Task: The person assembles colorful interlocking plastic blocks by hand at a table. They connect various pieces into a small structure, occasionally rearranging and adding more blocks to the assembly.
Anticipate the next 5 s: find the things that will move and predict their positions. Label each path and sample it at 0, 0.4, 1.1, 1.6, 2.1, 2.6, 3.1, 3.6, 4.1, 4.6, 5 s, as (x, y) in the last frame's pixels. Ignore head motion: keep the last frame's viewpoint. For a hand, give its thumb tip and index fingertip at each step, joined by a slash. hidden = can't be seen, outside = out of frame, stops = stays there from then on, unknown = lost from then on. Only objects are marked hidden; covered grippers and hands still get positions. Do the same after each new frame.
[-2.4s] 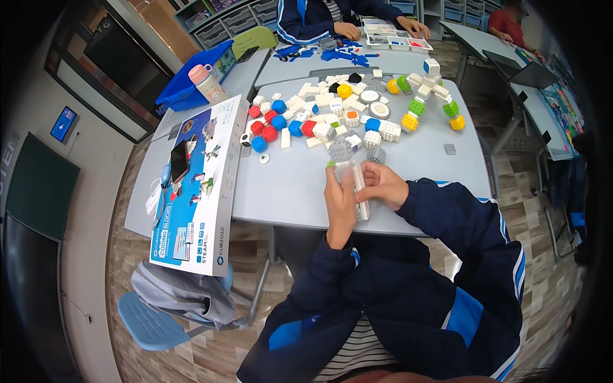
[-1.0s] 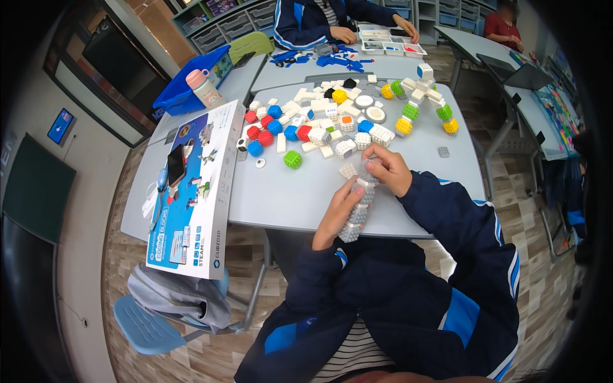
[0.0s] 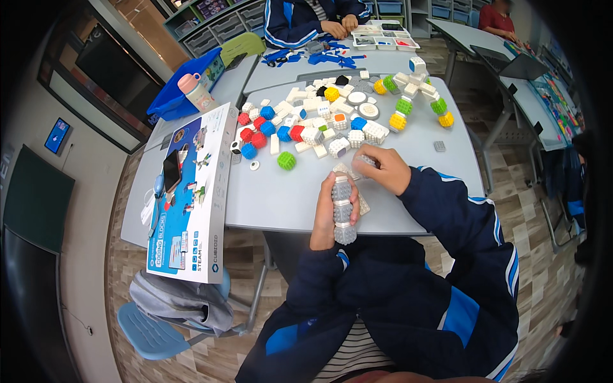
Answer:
gray studded block stack: (343, 209) (347, 209) (350, 213) (350, 212) (348, 210) (350, 210) (357, 197) stops
gray studded cube: (365, 161) (366, 159) (387, 147) stops
small white connector plate: hidden hidden hidden hidden (361, 160) (366, 180) hidden hidden hidden hidden hidden
left hand: (329, 173)/(351, 183) (336, 176)/(356, 183) (340, 174)/(364, 196) (339, 174)/(364, 196) (332, 171)/(360, 185) (330, 172)/(356, 176) (352, 179)/(365, 177) (356, 182)/(367, 184) (348, 178)/(360, 182) stops
right hand: (357, 167)/(358, 163) (358, 165)/(361, 147) (352, 183)/(346, 180) (351, 181)/(345, 177) (363, 147)/(356, 167) (347, 197)/(347, 183) (352, 174)/(358, 165) (352, 172)/(352, 173) (358, 159)/(351, 164) (356, 175)/(353, 160) (357, 172)/(351, 155)

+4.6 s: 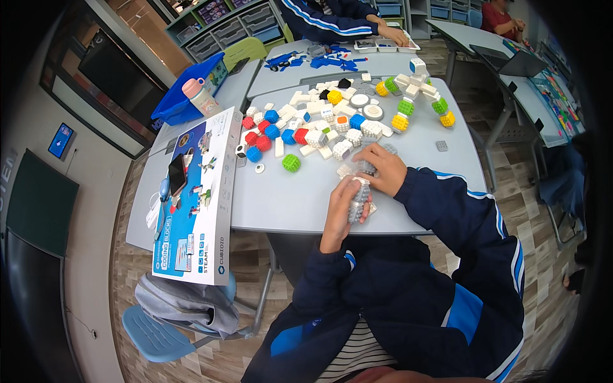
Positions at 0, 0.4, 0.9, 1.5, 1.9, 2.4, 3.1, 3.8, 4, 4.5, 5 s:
gray studded block stack: (358, 201) (358, 200) (355, 201) (358, 200) (360, 194) (360, 193) (359, 194) (355, 190) (354, 189) (356, 188) (359, 193)
gray studded cube: (366, 165) (363, 163) (359, 158) (353, 150) stops
left hand: (356, 180)/(365, 185) (356, 179)/(364, 185) (340, 174)/(364, 177) (346, 175)/(363, 178) (357, 181)/(367, 183) (356, 182)/(367, 182) (355, 182)/(366, 182) (349, 179)/(361, 181) (350, 179)/(360, 181) (359, 181)/(364, 180) (357, 182)/(367, 190)
right hand: (360, 176)/(356, 161) (361, 173)/(355, 157) (355, 192)/(354, 177) (358, 183)/(359, 180) (363, 164)/(365, 172) (362, 164)/(365, 174) (364, 169)/(371, 183) (368, 151)/(375, 174) (365, 149)/(374, 170) (357, 179)/(360, 173) (359, 170)/(361, 178)

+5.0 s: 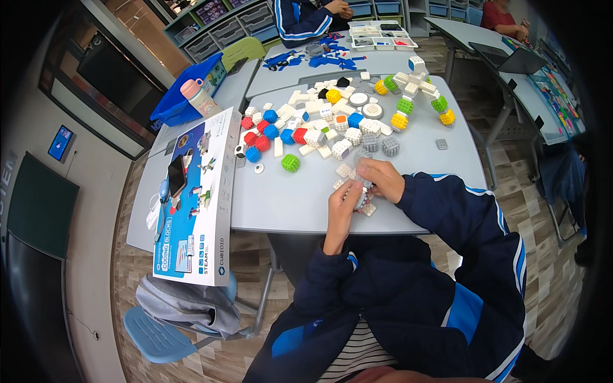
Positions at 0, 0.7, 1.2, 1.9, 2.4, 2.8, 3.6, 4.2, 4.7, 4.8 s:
gray studded block stack: (358, 192) (346, 189) (350, 184) (353, 188) (355, 189) (350, 183) (348, 178) (352, 173) stops
small white connector plate: hidden hidden (360, 177) hidden hidden (364, 176) (388, 181) stops
left hand: (357, 182)/(367, 190) (339, 177)/(349, 177) (366, 187)/(348, 170) (357, 183)/(358, 182) (349, 183)/(358, 184) (346, 178)/(351, 175) (352, 186)/(349, 170) (355, 182)/(342, 169) stops
right hand: (359, 170)/(361, 177) (359, 178)/(353, 155) (358, 184)/(363, 172) (362, 178)/(362, 180) (361, 177)/(362, 182) (360, 166)/(358, 167) (369, 154)/(361, 139) (361, 171)/(354, 154) (358, 181)/(348, 159) (359, 180)/(348, 157)

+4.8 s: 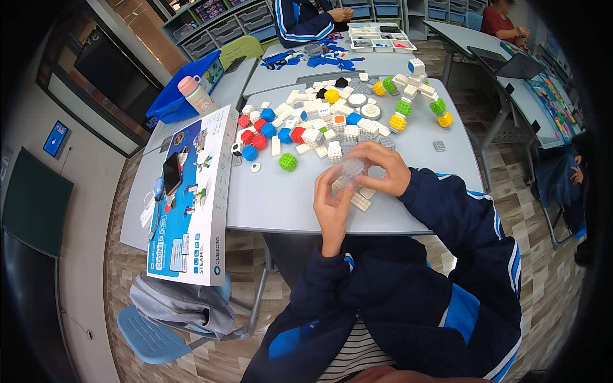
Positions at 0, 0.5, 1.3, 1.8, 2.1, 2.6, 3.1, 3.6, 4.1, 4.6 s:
gray studded block stack: (351, 169) (348, 175) (349, 170) (344, 177) (344, 177) (326, 170) (310, 163) stops
blue studded cube: (285, 135) (285, 135) (285, 135) (285, 135) (285, 135) (285, 135) (304, 165) (324, 199) (342, 194) (335, 197)
red studded cube: (298, 135) (298, 135) (298, 135) (298, 135) (298, 135) (298, 135) (305, 154) (312, 176) (324, 176) (318, 179)
white studded cube: (312, 137) (312, 137) (312, 137) (312, 137) (312, 137) (308, 142) (304, 148) (298, 156) (315, 158) (307, 163)
white block with blue face: hidden hidden hidden hidden hidden hidden (297, 110) (357, 170) (368, 167) (376, 147)
left hand: (353, 184)/(339, 166) (351, 183)/(338, 168) (345, 182)/(336, 168) (352, 186)/(336, 167) (361, 188)/(348, 166) (321, 162)/(320, 142) (297, 136)/(294, 118) (291, 169)/(305, 154) (325, 164)/(336, 163) (320, 169)/(330, 170)
right hand: (357, 180)/(347, 157) (355, 188)/(344, 163) (357, 181)/(347, 157) (374, 146)/(369, 134) (377, 155)/(366, 140) (375, 157)/(362, 143) (371, 155)/(364, 147) (364, 159)/(349, 155) (359, 169)/(360, 161) (376, 140)/(371, 147)

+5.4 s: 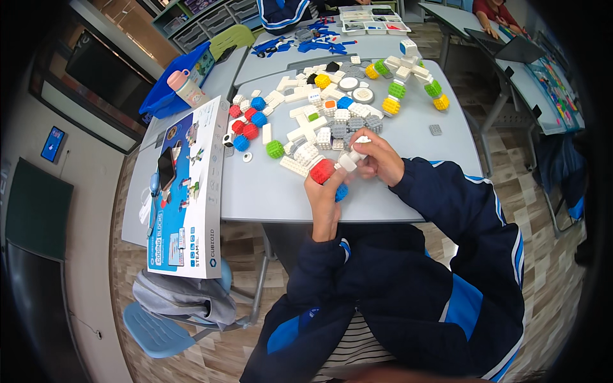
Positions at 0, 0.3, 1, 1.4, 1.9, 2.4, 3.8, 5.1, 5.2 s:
blue studded cube: (339, 191) (332, 192) hidden hidden hidden hidden (344, 204) (340, 177) (341, 177)
red studded cube: (323, 171) (316, 173) (336, 171) (359, 180) (351, 183) (342, 187) (344, 187) (348, 163) (349, 164)
white studded cube: (307, 155) (302, 156) (332, 151) (365, 158) (376, 145) (359, 162) (347, 154) (304, 166) (304, 166)
white block with blue face: (361, 146) (380, 125) (372, 146) hidden hidden hidden hidden hidden (363, 137)
left hand: (341, 168)/(335, 163) (332, 168)/(329, 160) (354, 165)/(331, 160) (374, 175)/(358, 164) (369, 176)/(357, 165) (361, 174)/(350, 161) (333, 163)/(346, 163) (361, 172)/(343, 151) (362, 172)/(345, 150)
right hand: (355, 145)/(352, 146) (372, 121)/(369, 122) (367, 154)/(361, 139) (356, 152)/(355, 149) (373, 116)/(363, 146) (352, 162)/(365, 154) (348, 170)/(343, 145) (349, 163)/(364, 154) (350, 165)/(366, 157)

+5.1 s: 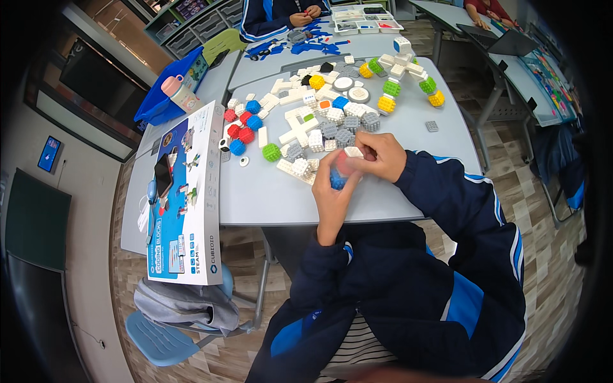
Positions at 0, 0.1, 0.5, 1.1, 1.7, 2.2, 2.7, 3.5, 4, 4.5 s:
blue studded cube: (338, 178) (339, 178) (337, 181) (337, 175) (340, 178) (331, 175) (331, 174) (330, 176) (349, 189) (347, 185)
red studded cube: (346, 164) (347, 165) (348, 166) (351, 157) (355, 156) (356, 142) (348, 149) stops
left hand: (359, 171)/(341, 151) (360, 172)/(342, 151) (360, 173)/(345, 152) (357, 171)/(336, 155) (357, 173)/(345, 162) (345, 168)/(337, 161) (342, 163)/(338, 153) (336, 164)/(330, 151) (340, 167)/(356, 175) (338, 171)/(353, 178)
right hand: (347, 163)/(361, 154) (348, 166)/(364, 157) (365, 131)/(369, 153) (350, 147)/(351, 134) (348, 161)/(349, 159) (349, 149)/(353, 138) (349, 154)/(350, 132) (344, 184)/(333, 162) (349, 183)/(360, 169) (356, 154)/(357, 159)

